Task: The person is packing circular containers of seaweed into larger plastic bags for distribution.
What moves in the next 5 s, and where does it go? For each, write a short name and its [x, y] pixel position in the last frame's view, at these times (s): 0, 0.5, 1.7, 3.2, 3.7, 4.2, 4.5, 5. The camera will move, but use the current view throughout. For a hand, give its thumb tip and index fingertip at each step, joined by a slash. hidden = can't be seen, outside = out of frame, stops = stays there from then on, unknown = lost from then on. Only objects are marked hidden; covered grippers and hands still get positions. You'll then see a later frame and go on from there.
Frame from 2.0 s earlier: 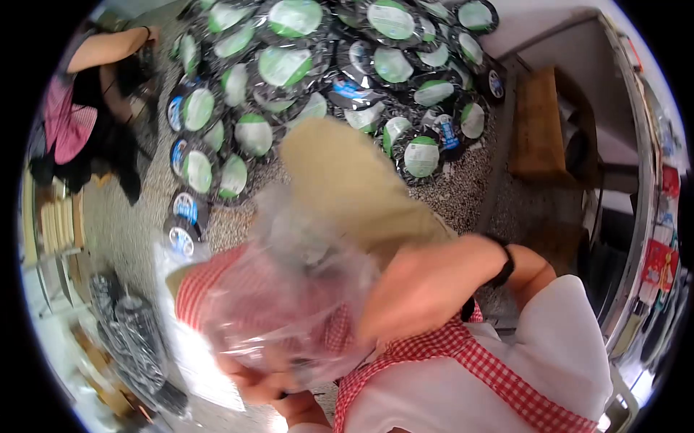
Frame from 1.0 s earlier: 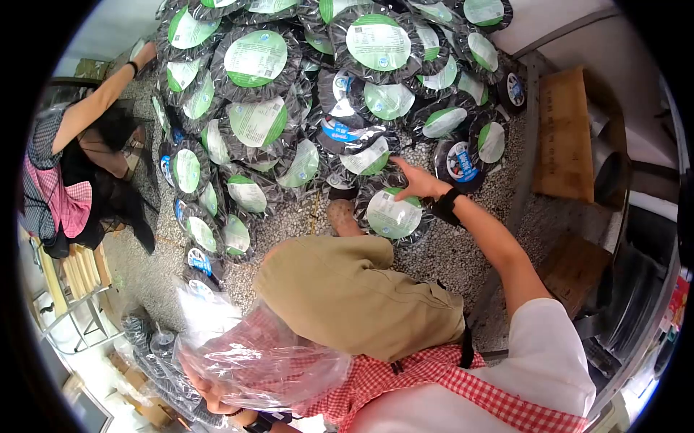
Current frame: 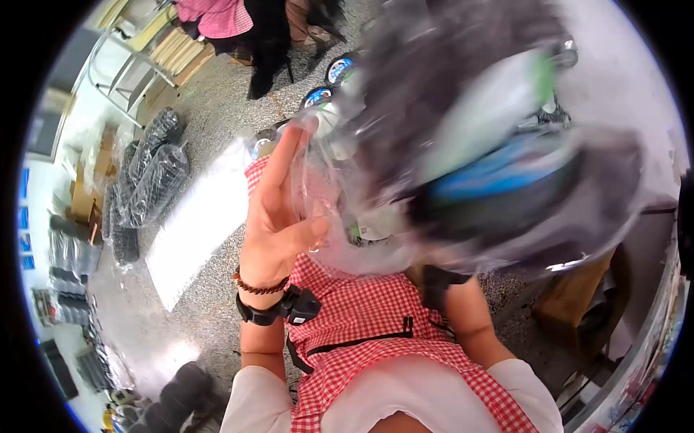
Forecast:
large clear plastic bag: [352, 211] [312, 250] [387, 209] [368, 137] [324, 161] [304, 263] [335, 320] [369, 243]
round wrapped seaweed packs: [493, 141] [344, 243] [369, 176] hidden hidden hidden hidden hidden
round wrapped seaweed packs: [455, 88] [455, 88] [455, 88] [456, 114] [564, 123] [409, 177] [443, 245] [380, 226]
left hand: [306, 227]/[285, 130] [285, 257]/[239, 177] [336, 288]/[366, 259] [284, 125]/[305, 96] [298, 186]/[257, 104] [279, 310]/[231, 207] [339, 358]/[306, 260] [307, 339]/[302, 246]
right hand: [473, 188]/[468, 176] [445, 266]/[453, 260] [388, 267]/[369, 246] [470, 100]/[475, 103] [493, 144]/[482, 128] [452, 231]/[444, 228] [373, 227]/[361, 216] [369, 255]/[356, 241]

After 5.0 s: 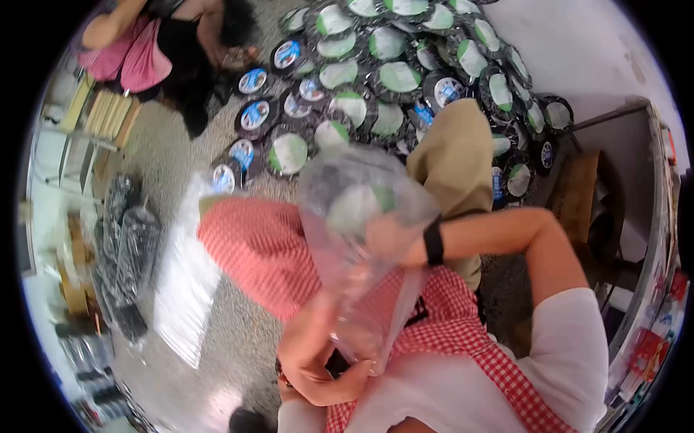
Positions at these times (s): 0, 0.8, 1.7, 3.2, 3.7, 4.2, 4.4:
large clear plastic bag: [363, 238] [318, 178] [278, 147] [379, 298] [404, 252] [381, 252] [377, 259]
round wrapped seaweed packs: [399, 79] [335, 58] [278, 148] [404, 334] [406, 240] [396, 247] [401, 262]
left hand: [344, 362]/[302, 279] [200, 210]/[204, 193] [176, 182]/[186, 163] [367, 340]/[285, 247] [397, 335]/[323, 224] [351, 377]/[219, 237] [359, 342]/[239, 213]
right hand: [365, 246]/[347, 236] [354, 74]/[361, 70] [291, 141]/[294, 129] [379, 271]/[375, 261] [339, 207]/[329, 201] [386, 194]/[384, 170] [411, 174]/[415, 157]

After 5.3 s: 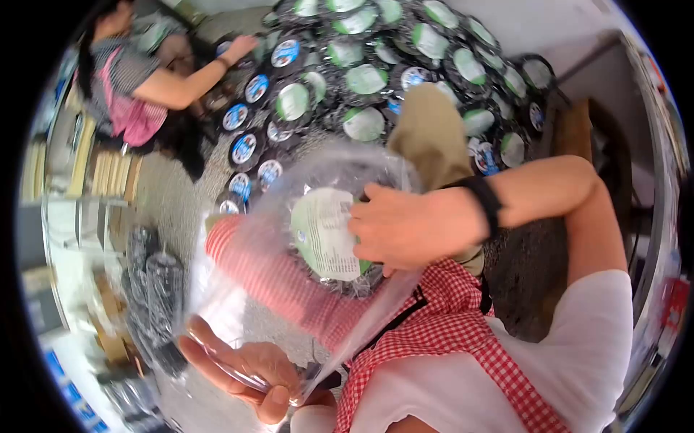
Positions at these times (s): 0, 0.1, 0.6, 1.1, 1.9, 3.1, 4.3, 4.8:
large clear plastic bag: [320, 254] [328, 235] hidden hidden hidden [245, 313] [330, 197] [325, 176]
round wrapped seaweed packs: hidden [452, 91] [470, 67] [475, 84] [476, 85] [311, 287] hidden hidden
round wrapped seaweed packs: hidden hidden hidden hidden hidden hidden [435, 143] [461, 119]
left hand: [273, 382]/[190, 334] [262, 354]/[197, 304] unknown
right hand: [386, 264]/[377, 247] [383, 266]/[375, 254] [477, 74]/[470, 81] [480, 112]/[481, 103] [486, 91]/[485, 95] [320, 280]/[290, 270] [445, 134]/[464, 129] [473, 119]/[487, 131]

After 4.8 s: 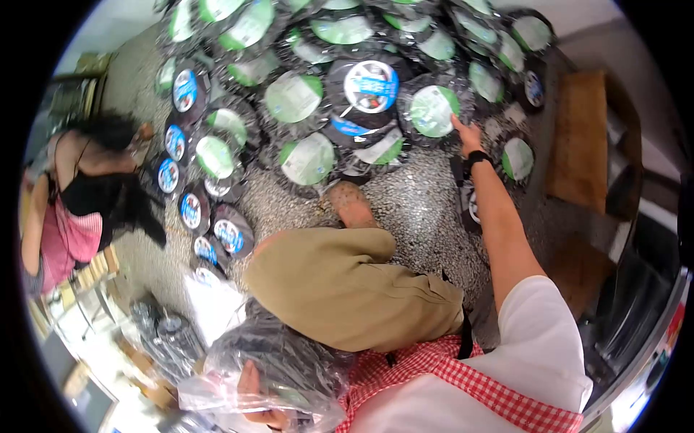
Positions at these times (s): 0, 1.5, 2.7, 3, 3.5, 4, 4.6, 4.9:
large clear plastic bag: [273, 370] [250, 372] outside outside outside [267, 413] [241, 382] [246, 414]
round wrapped seaweed packs: [434, 110] [295, 178] outside outside [309, 430] [276, 423] [252, 393] [255, 418]
round blue-label seaweed pack: [370, 87] [370, 87] hidden hidden hidden [318, 95] [325, 54] [234, 195]
left hand: [268, 390]/[249, 365] [264, 392]/[250, 376] outside outside outside [274, 424]/[252, 411] [251, 390]/[226, 375] [247, 414]/[220, 411]
right hand: [451, 112]/[470, 120] [305, 160]/[308, 145] outside outside [259, 425]/[231, 423] [300, 136]/[292, 115] [326, 82]/[300, 61] outside

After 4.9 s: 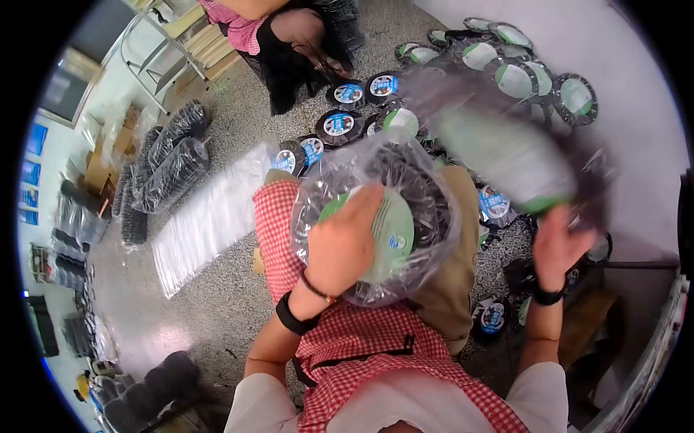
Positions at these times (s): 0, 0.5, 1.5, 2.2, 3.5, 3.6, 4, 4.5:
large clear plastic bag: [377, 216] [345, 296] [363, 292] [373, 273] [396, 280] [393, 275] [405, 269] [373, 268]
round blue-label seaweed pack: [504, 152] [360, 245] [371, 262] [378, 266] [373, 278] [371, 272] [373, 265] [365, 267]
left hand: [352, 224]/[373, 186] [283, 338]/[283, 331] [380, 369]/[412, 328] [377, 345]/[396, 324] [374, 344]/[400, 338] [371, 342]/[400, 336] [381, 331]/[410, 329] [319, 332]/[341, 313]
right hand: [540, 207]/[542, 185] [361, 327]/[330, 311] [439, 377]/[463, 375] [474, 280]/[467, 240] [465, 229]/[460, 186] [451, 268]/[450, 229] [516, 209]/[520, 161] [411, 305]/[398, 230]

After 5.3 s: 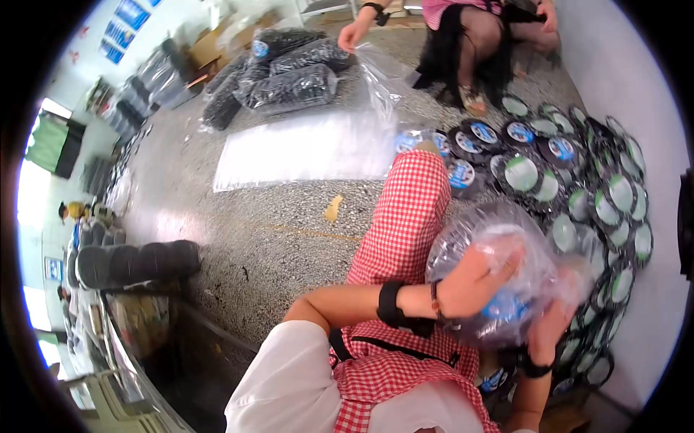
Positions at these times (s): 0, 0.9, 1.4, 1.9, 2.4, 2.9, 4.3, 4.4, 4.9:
large clear plastic bag: [499, 276] [468, 267] [473, 246] [475, 258] [463, 271] [471, 275] [479, 282] [476, 274] [479, 273]
round blue-label seaweed pack: [499, 284] [465, 266] [474, 250] [477, 249] [464, 263] [477, 273] [483, 280] [478, 275] [485, 277]
left hand: [515, 252]/[516, 258] [501, 252]/[508, 233] [501, 261]/[508, 242] [514, 267]/[518, 247] [503, 325]/[511, 306] [477, 322]/[490, 317] [450, 298]/[453, 292] [469, 316]/[471, 309] [468, 314]/[472, 307]
right hand: [547, 287]/[554, 268] [527, 267]/[516, 260] [502, 260]/[505, 237] [509, 255]/[526, 229] [473, 313]/[468, 297] [486, 311]/[498, 309] [508, 299]/[500, 311] [480, 310]/[486, 306] [489, 314]/[496, 313]

